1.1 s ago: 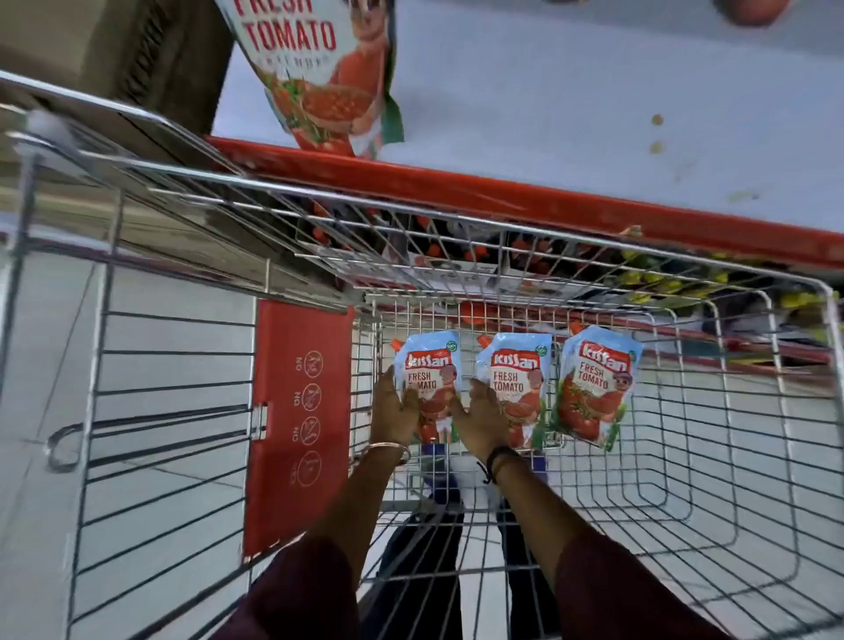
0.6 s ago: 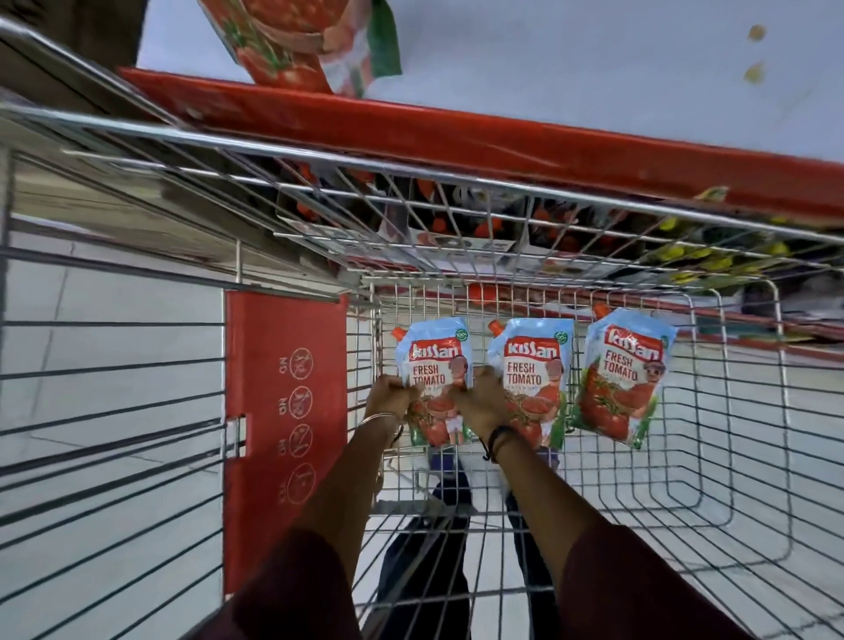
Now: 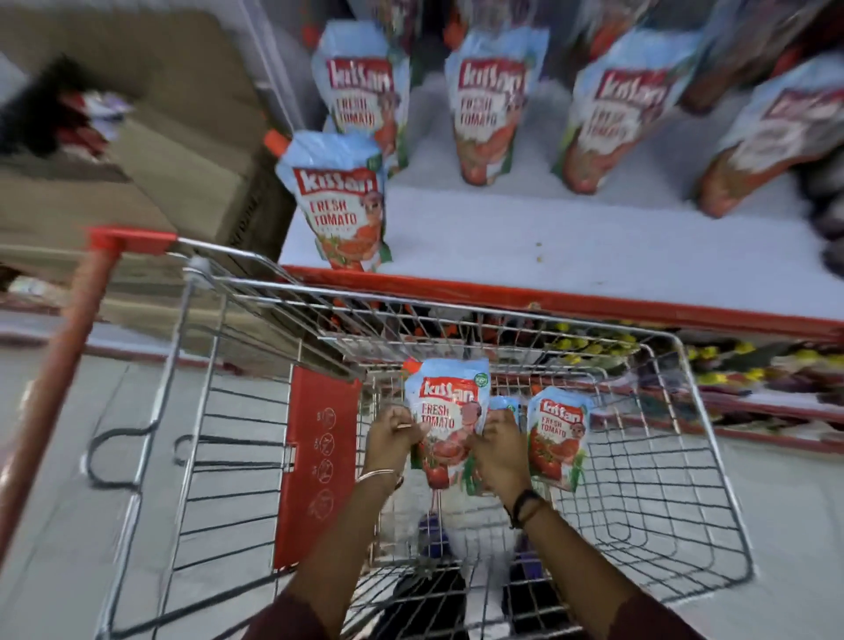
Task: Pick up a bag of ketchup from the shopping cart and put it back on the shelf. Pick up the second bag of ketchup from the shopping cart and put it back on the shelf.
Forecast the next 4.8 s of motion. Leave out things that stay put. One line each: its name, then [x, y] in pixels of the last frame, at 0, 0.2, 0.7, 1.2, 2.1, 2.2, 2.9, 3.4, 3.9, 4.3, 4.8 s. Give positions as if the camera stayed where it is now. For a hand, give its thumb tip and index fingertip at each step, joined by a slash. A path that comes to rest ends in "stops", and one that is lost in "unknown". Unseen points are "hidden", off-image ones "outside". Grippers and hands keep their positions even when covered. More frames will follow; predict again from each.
Kissan tomato ketchup pouch: [446, 420] [469, 393] [504, 223] [481, 217] [474, 225] stops
Kissan tomato ketchup pouch: [498, 422] [498, 422] [498, 422] [498, 422] [498, 422] [498, 422] [488, 441] [498, 434] [556, 384] [651, 260] [633, 233]
left hand: [426, 432]/[409, 428] [446, 403]/[425, 402] [469, 240]/[446, 226] [453, 232]/[434, 223] [474, 368]/[458, 342] [474, 393]/[458, 375] [481, 446]/[476, 451] [488, 436]/[468, 439] [525, 393]/[519, 388] [598, 271]/[592, 262] [584, 241]/[594, 232]
right hand: [465, 431]/[475, 430] [489, 410]/[506, 409] [523, 249]/[554, 237] [501, 237]/[525, 228] [527, 384]/[535, 374] [530, 408]/[534, 404] [495, 438]/[505, 436] [503, 434]/[512, 437] [579, 392]/[591, 387] [684, 269]/[711, 260] [662, 238]/[683, 234]

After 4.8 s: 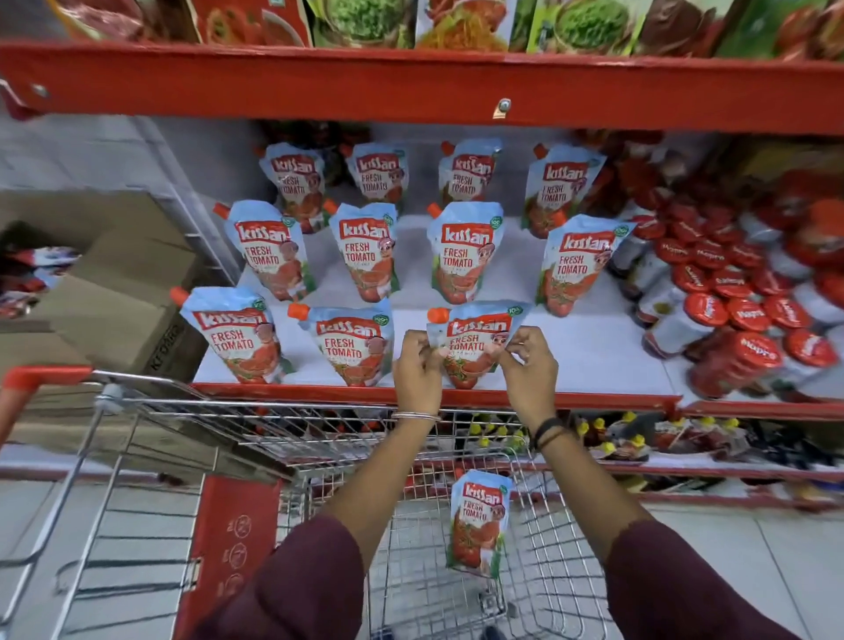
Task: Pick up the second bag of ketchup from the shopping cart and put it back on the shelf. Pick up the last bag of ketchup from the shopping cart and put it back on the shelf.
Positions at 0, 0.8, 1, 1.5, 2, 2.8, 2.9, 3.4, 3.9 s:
Kissan tomato ketchup pouch: [477, 523] [477, 523] [477, 523] [479, 519] [477, 523] [582, 403] [603, 377] [606, 331] [597, 348]
left hand: [439, 349]/[438, 344] [459, 420]/[438, 390] [457, 477]/[443, 453] [459, 524]/[453, 522] [460, 538]/[449, 530] [548, 419]/[551, 414] [568, 394]/[569, 385] [574, 343]/[572, 336] [566, 362]/[564, 353]
right hand: [492, 344]/[505, 341] [501, 429]/[509, 414] [507, 499]/[505, 491] [481, 532]/[492, 540] [485, 535]/[490, 536] [597, 422]/[611, 421] [619, 394]/[636, 393] [622, 342]/[637, 346] [615, 362]/[633, 364]

